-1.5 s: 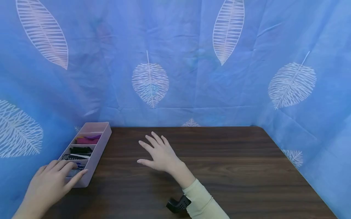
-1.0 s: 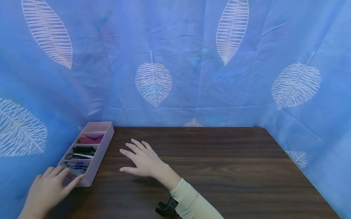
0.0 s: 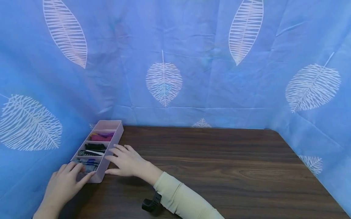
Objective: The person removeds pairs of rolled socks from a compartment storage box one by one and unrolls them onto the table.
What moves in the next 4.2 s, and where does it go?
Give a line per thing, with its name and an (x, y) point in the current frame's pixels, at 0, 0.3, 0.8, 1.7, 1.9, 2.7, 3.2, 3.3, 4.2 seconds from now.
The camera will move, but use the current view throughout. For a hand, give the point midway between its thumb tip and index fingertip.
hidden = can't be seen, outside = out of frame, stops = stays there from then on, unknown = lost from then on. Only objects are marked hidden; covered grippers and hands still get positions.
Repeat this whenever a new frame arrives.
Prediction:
gray sock with blue label: (89, 164) (89, 164) (89, 164) (84, 162) (82, 161) (84, 152) (108, 151) (112, 152) (157, 144)
right hand: (110, 164) (103, 162) (92, 164) (95, 167) (93, 164) (98, 154) (120, 154) (125, 154) (166, 146)

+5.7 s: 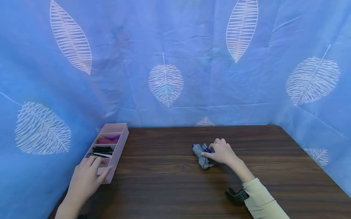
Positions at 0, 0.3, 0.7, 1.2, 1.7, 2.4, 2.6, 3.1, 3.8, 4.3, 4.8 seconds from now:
gray sock with blue label: (203, 156) (203, 156) (204, 156) (203, 157) (203, 157) (207, 160) (208, 161) (209, 165) (209, 169) (207, 165) (206, 163)
left hand: (113, 166) (141, 154) (170, 143) (193, 143) (197, 152) (205, 154) (208, 155) (212, 158) (214, 162) (215, 154) (215, 147)
right hand: (209, 153) (210, 153) (208, 147) (207, 150) (210, 151) (218, 163) (219, 168) (217, 179) (211, 187) stops

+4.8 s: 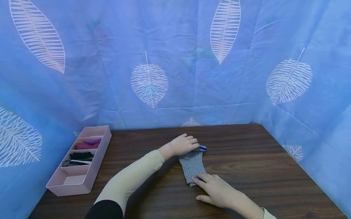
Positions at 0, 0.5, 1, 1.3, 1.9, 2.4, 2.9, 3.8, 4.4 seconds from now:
left hand: (200, 147) (199, 146) (197, 140) (195, 137) (197, 137) (197, 147) (193, 147) (183, 161) (182, 175)
right hand: (197, 188) (198, 188) (198, 189) (198, 189) (198, 189) (198, 188) (206, 185) (215, 168) (212, 161)

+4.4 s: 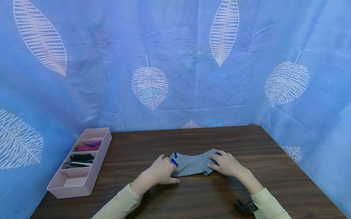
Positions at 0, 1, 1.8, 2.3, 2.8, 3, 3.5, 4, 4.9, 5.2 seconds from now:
gray sock with blue label: (193, 164) (204, 176) (223, 170) (230, 167) (239, 161) (241, 160) (255, 157) (262, 155) (265, 150) (266, 149)
left hand: (184, 177) (202, 211) (224, 204) (234, 200) (248, 194) (252, 192) (262, 189) (270, 190) (274, 186) (275, 188)
right hand: (213, 162) (209, 161) (220, 155) (228, 152) (237, 148) (241, 147) (252, 145) (258, 143) (259, 140) (260, 138)

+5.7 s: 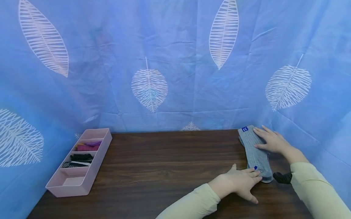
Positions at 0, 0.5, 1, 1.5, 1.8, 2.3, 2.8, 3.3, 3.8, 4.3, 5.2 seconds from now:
gray sock with blue label: (254, 153) (238, 152) (233, 157) (233, 158) (229, 156) stops
left hand: (266, 190) (249, 187) (244, 189) (245, 190) (238, 189) (213, 182) (176, 177) (142, 177) (117, 178) (93, 173) (85, 176)
right hand: (257, 137) (241, 138) (236, 143) (236, 143) (238, 143) (238, 144) (218, 154) (202, 165) (187, 169) (169, 174) (138, 185)

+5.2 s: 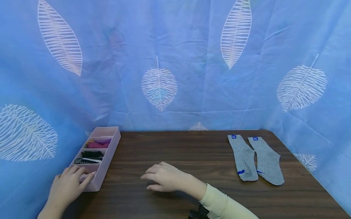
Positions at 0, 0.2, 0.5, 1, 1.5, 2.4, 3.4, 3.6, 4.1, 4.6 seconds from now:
black and white striped socks: (90, 158) (90, 158) (90, 158) (90, 158) (90, 158) (90, 158) (87, 157) (87, 156) (86, 151) (92, 147)
right hand: (148, 183) (141, 186) (133, 186) (120, 180) (112, 167) (100, 158) (102, 160) (99, 158) (97, 154) (103, 150)

